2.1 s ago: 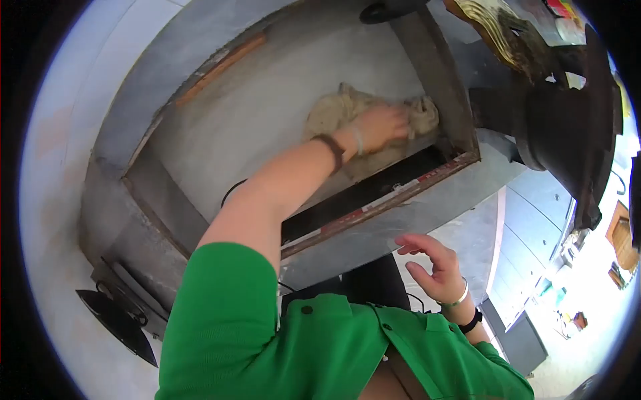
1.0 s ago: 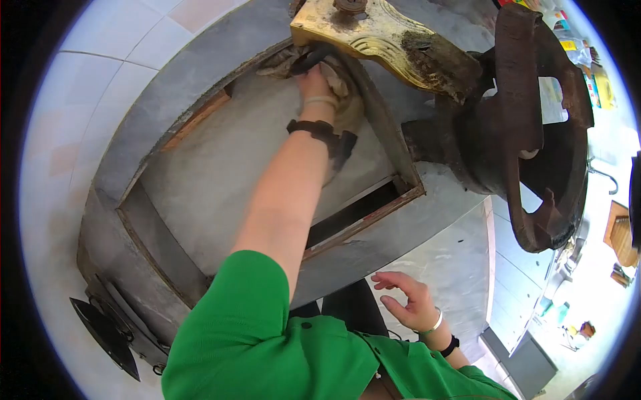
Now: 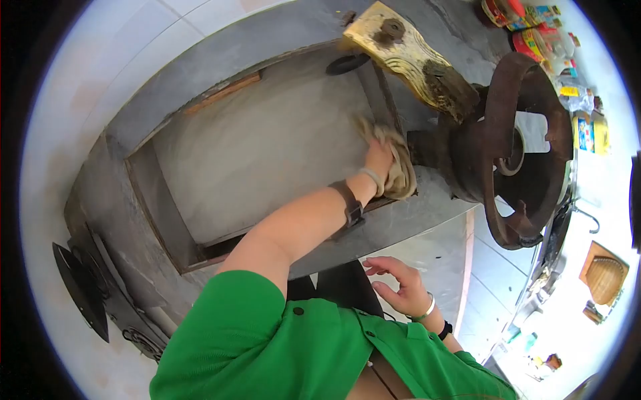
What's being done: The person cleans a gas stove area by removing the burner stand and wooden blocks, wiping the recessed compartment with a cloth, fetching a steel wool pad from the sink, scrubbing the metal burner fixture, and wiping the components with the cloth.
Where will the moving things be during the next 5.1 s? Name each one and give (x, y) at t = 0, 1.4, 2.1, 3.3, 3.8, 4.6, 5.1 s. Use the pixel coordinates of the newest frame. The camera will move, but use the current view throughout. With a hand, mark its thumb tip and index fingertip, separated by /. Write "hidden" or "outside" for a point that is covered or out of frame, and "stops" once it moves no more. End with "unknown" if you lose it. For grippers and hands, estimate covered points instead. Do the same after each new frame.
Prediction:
beige cleaning cloth: (397, 163) (335, 36) (286, 64) (540, 153) (520, 121) stops
rusty cast-iron gas burner with gold plate: (493, 145) (498, 141) (498, 142) (515, 152) (526, 157) (476, 184) (272, 255)
left hand: (387, 139)/(385, 140) (373, 20)/(340, 1) (247, 35)/(274, 25) (526, 265)/(508, 249) (552, 246)/(536, 225) (475, 297)/(441, 280) (138, 306)/(167, 279)
right hand: (375, 285)/(371, 261) (544, 180)/(570, 173) (547, 180)/(569, 176) (562, 139)/(565, 134) (565, 87)/(553, 81) (518, 55)/(494, 78) (416, 130)/(362, 156)

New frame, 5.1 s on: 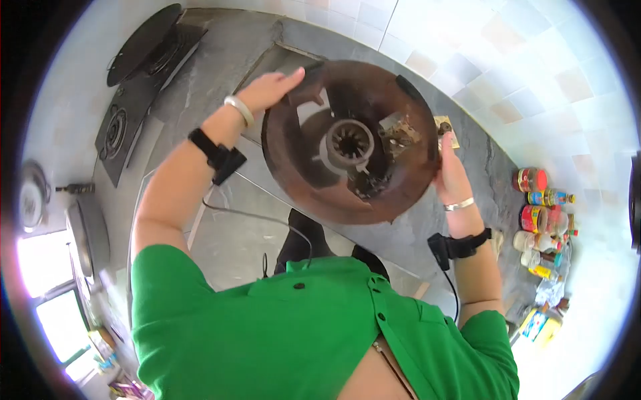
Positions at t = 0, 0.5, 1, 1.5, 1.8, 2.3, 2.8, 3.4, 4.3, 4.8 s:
beige cleaning cloth: (497, 241) (497, 241) (497, 241) (497, 241) (497, 241) (485, 256) (453, 228) (397, 211) (476, 218) (445, 226)
rusty cast-iron gas burner with gold plate: (351, 142) (308, 95) (313, 99) (317, 104) (315, 103) (325, 106) stops
left hand: (304, 72)/(292, 94) (299, 29)/(288, 36) (313, 42)/(303, 44) (317, 51)/(307, 49) (314, 52)/(303, 48) (303, 142)/(307, 120) (467, 216)/(463, 221) (403, 188)/(407, 172) (442, 216)/(440, 212) (434, 225)/(437, 227)
right hand: (449, 135)/(423, 140) (366, 105)/(348, 114) (351, 115)/(337, 122) (349, 121)/(338, 137) (344, 122)/(334, 138) (489, 267)/(501, 270) (464, 250)/(468, 250) (415, 237)/(430, 224) (541, 231)/(537, 217) (458, 292)/(465, 290)

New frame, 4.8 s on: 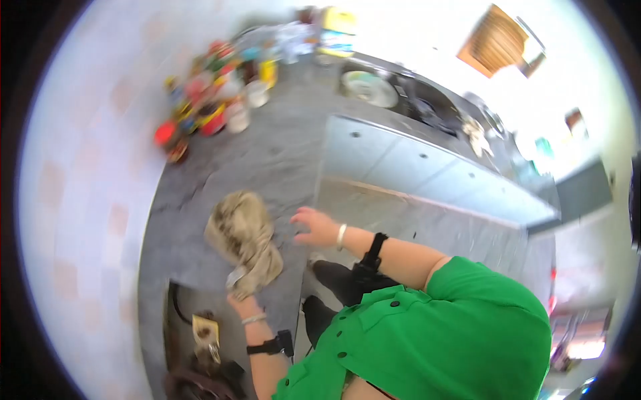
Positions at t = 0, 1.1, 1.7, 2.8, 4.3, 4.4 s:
beige cleaning cloth: (245, 240) (189, 334) stops
steel wool pad: hidden (437, 108) (422, 110) (444, 82) (223, 333) (214, 331)
left hand: (241, 282)/(242, 275) (354, 127)/(344, 118) (370, 119)/(362, 114) (439, 167)/(437, 163) (270, 383)/(266, 383) (259, 382)/(256, 382)
right hand: (297, 236)/(293, 222) (442, 110)/(442, 110) (423, 113)/(421, 107) (444, 85)/(441, 78) (227, 332)/(213, 334) (216, 329)/(203, 331)

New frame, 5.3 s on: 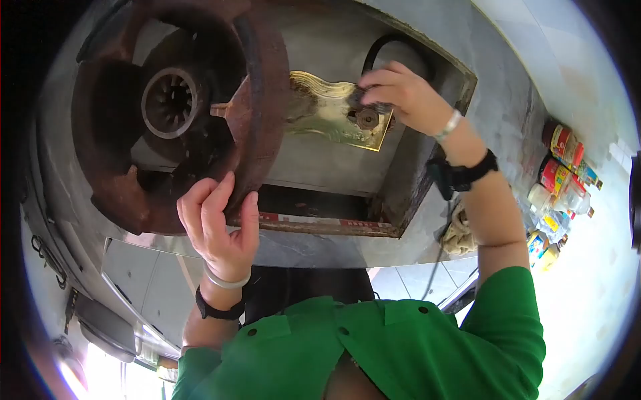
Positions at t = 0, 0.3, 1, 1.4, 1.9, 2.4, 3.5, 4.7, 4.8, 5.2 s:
steel wool pad: (363, 98) (339, 99) (328, 91) (332, 96) (348, 96) (367, 96) (343, 90) (417, 110) (393, 159) (359, 153)
right hand: (397, 104)/(374, 100) (368, 92)/(339, 96) (339, 83)/(314, 80) (349, 88)/(320, 86) (314, 83)/(290, 82) (379, 106)/(366, 94) (344, 81)/(336, 79) (405, 124)/(424, 93) (394, 163)/(406, 134) (359, 162)/(359, 143)

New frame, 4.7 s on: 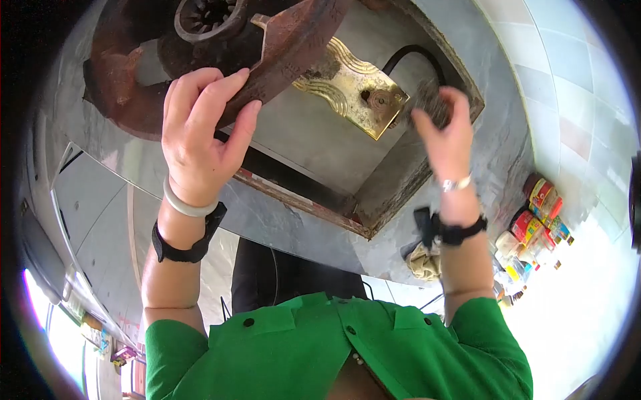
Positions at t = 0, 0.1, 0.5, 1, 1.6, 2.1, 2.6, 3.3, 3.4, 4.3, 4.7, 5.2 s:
rusty cast-iron gas burner with gold plate: (216, 32) (220, 31) (242, 23) (254, 25) (254, 20) (248, 10) (253, 9) (257, 7) (259, 9) stops
steel wool pad: (431, 104) (396, 141) (364, 128) (342, 103) (354, 118) (347, 91) (347, 97) (341, 113) (350, 138) (373, 141) (378, 152) (393, 117)
right hand: (417, 113)/(441, 92) (395, 147)/(416, 121) (360, 138)/(368, 118) (343, 124)/(349, 105) (339, 141)/(361, 118) (326, 110)/(370, 81) (323, 111)/(374, 88) (327, 132)/(366, 102) (335, 157)/(371, 126) (360, 165)/(388, 131) (374, 157)/(388, 150) (388, 126)/(397, 110)

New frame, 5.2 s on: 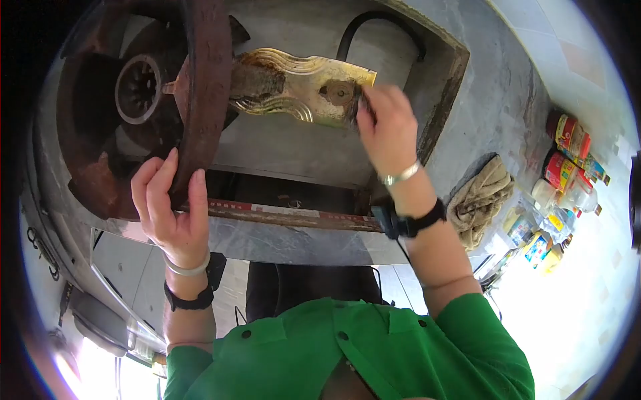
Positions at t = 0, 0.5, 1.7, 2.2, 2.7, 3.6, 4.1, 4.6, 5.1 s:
rusty cast-iron gas burner with gold plate: (155, 92) (155, 90) (144, 103) (143, 103) (142, 108) (128, 124) (135, 107) (127, 107) (127, 109)
steel wool pad: (362, 106) (355, 125) (337, 69) (344, 72) (315, 74) (350, 123) (325, 119) (300, 116) (260, 104)
right hand: (360, 117)/(362, 97) (355, 126)/(360, 117) (343, 72)/(330, 64) (352, 75)/(341, 64) (325, 76)/(311, 66) (352, 127)/(354, 118) (289, 103)/(290, 101) (308, 130)/(307, 127) (268, 127)/(265, 121)

